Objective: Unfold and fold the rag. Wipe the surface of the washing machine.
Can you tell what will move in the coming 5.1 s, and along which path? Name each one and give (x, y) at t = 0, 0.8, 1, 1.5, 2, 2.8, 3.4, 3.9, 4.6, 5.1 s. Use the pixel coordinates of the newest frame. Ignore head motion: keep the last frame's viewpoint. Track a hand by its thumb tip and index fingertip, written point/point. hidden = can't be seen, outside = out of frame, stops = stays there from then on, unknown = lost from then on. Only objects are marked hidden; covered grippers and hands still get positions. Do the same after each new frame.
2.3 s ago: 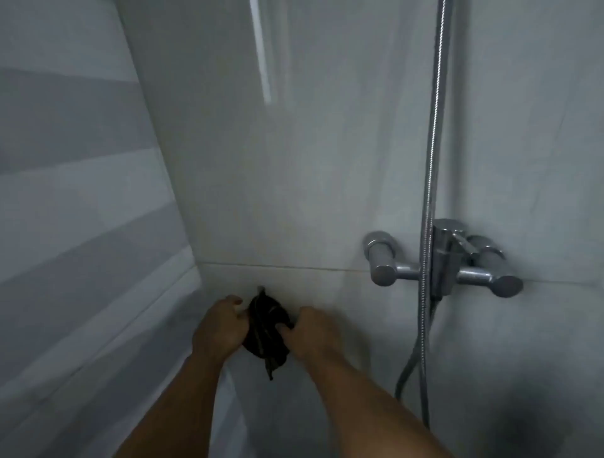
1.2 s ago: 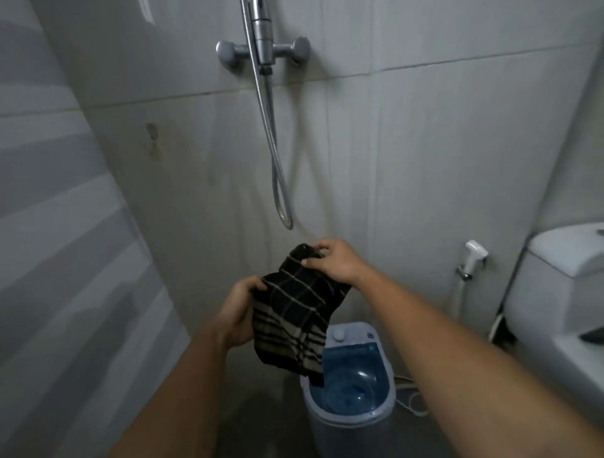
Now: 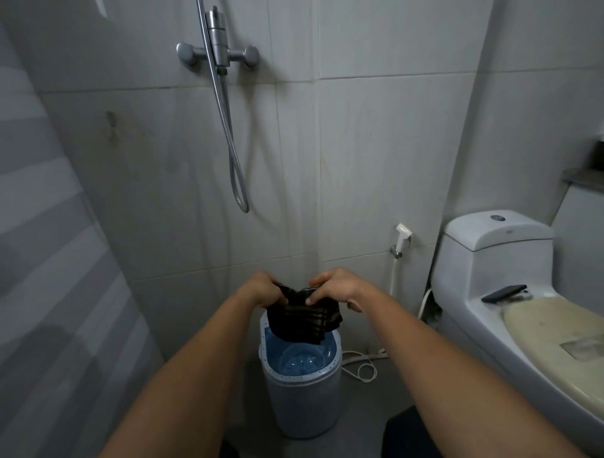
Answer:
dark plaid rag: (302, 316) (312, 296) (326, 305) (298, 333) (288, 311) (261, 311) (269, 299) (266, 300) (260, 316) (276, 309)
left hand: (288, 302)/(284, 294) (296, 318)/(291, 257) (296, 299)/(294, 288) (285, 320)/(284, 320) (257, 336)/(259, 341) (258, 353)/(263, 352) stops
right hand: (309, 304)/(309, 290) (315, 273)/(310, 271) (322, 275)/(313, 275) (297, 323)/(293, 331) (291, 315)/(286, 306) (268, 320)/(266, 312) (278, 311)/(272, 300) (273, 313)/(269, 302) (267, 332)/(261, 318) (282, 327)/(277, 311)

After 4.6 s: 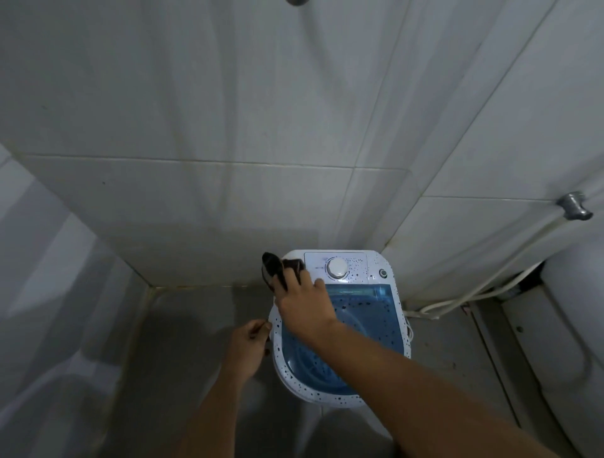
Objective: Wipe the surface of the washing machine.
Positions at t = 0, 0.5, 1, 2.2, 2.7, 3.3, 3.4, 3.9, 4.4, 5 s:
dark plaid rag: (279, 269) (309, 263) (286, 273) (305, 240) (303, 250) (367, 280) (381, 273) (361, 256) (377, 260) (357, 285)
right hand: (289, 301)/(280, 272) (316, 297)/(310, 265) (298, 306)/(286, 273) (313, 268)/(310, 245) (317, 280)/(307, 253) (377, 298)/(367, 281) (390, 270)/(385, 254) (358, 284)/(362, 260) (375, 271)/(371, 252) (360, 301)/(352, 283)

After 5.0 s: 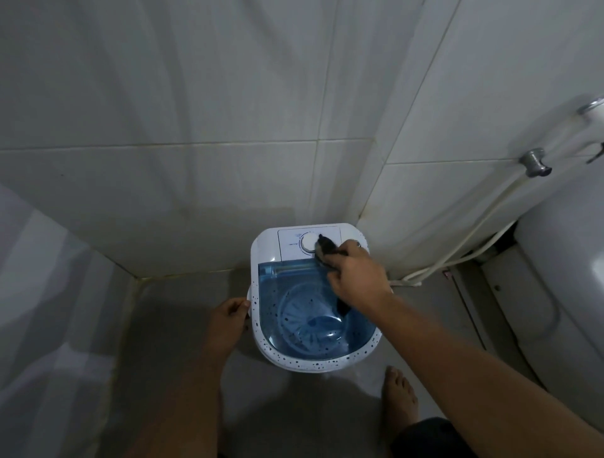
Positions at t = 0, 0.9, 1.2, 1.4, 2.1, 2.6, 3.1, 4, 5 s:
dark plaid rag: (329, 257) (334, 247) (333, 223) (340, 222) (362, 239) (381, 301) (366, 259) (386, 325) (355, 358)
right hand: (333, 272)/(325, 255) (330, 259)/(330, 243) (333, 233)/(334, 221) (342, 219)/(342, 213) (364, 247)/(366, 227) (384, 317)/(379, 289) (366, 252)/(368, 243) (383, 335)/(386, 311) (360, 388)/(350, 355)

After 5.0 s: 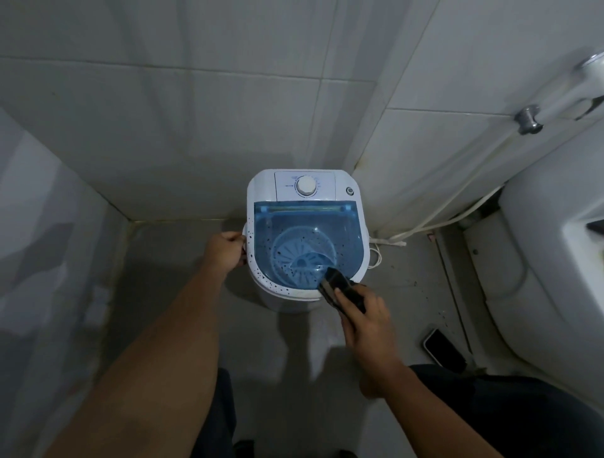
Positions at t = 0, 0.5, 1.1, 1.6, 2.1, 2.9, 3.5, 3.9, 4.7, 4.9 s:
dark plaid rag: (340, 291) (277, 290) (249, 273) (235, 250) (242, 234) (271, 212) (262, 219) (254, 261) (348, 238) (327, 242)
left hand: (242, 238)/(249, 236) (242, 238)/(248, 239) (243, 239)/(247, 241) (214, 214)/(249, 240) (205, 209)/(248, 239) (210, 214)/(249, 241) (245, 243)/(247, 242) stops
right hand: (342, 317)/(336, 288) (296, 315)/(275, 294) (269, 296)/(250, 280) (259, 261)/(244, 248) (263, 251)/(245, 236) (285, 229)/(267, 210) (282, 236)/(263, 215) (272, 280)/(257, 263) (353, 258)/(348, 236) (326, 265)/(319, 239)

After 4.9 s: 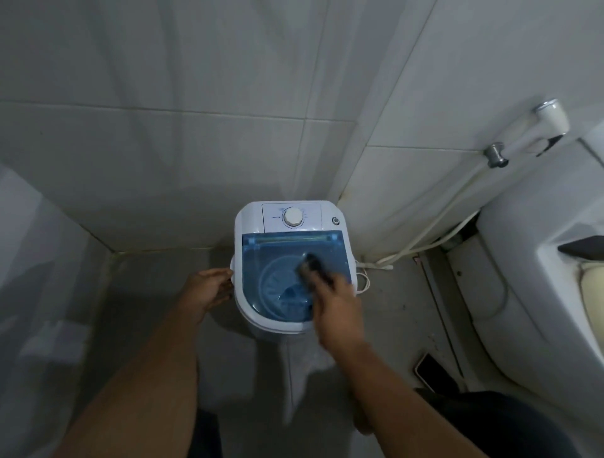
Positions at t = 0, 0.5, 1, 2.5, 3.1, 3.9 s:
dark plaid rag: (314, 273) (287, 306) (284, 310) (250, 252) (225, 239) (232, 214)
right hand: (314, 296)/(307, 270) (289, 336)/(280, 304) (290, 344)/(278, 312) (268, 281)/(250, 252) (241, 255)/(228, 238) (248, 235)/(238, 217)

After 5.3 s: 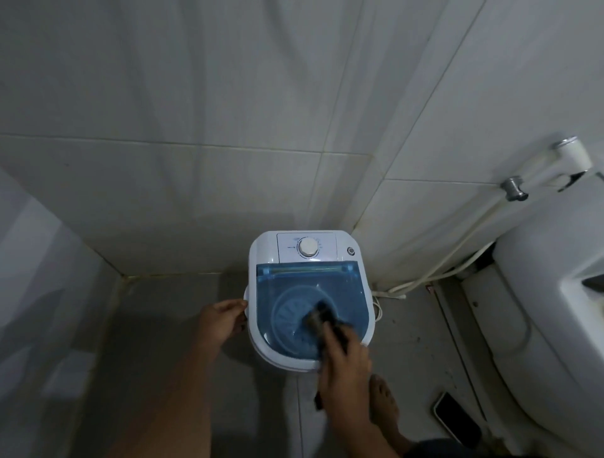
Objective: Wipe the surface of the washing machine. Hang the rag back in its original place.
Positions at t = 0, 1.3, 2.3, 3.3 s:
dark plaid rag: (323, 326) (343, 354) hidden hidden
left hand: (246, 306)/(247, 305) (331, 279)/(317, 258) unknown
right hand: (325, 358)/(325, 325) (358, 320)/(368, 243) unknown

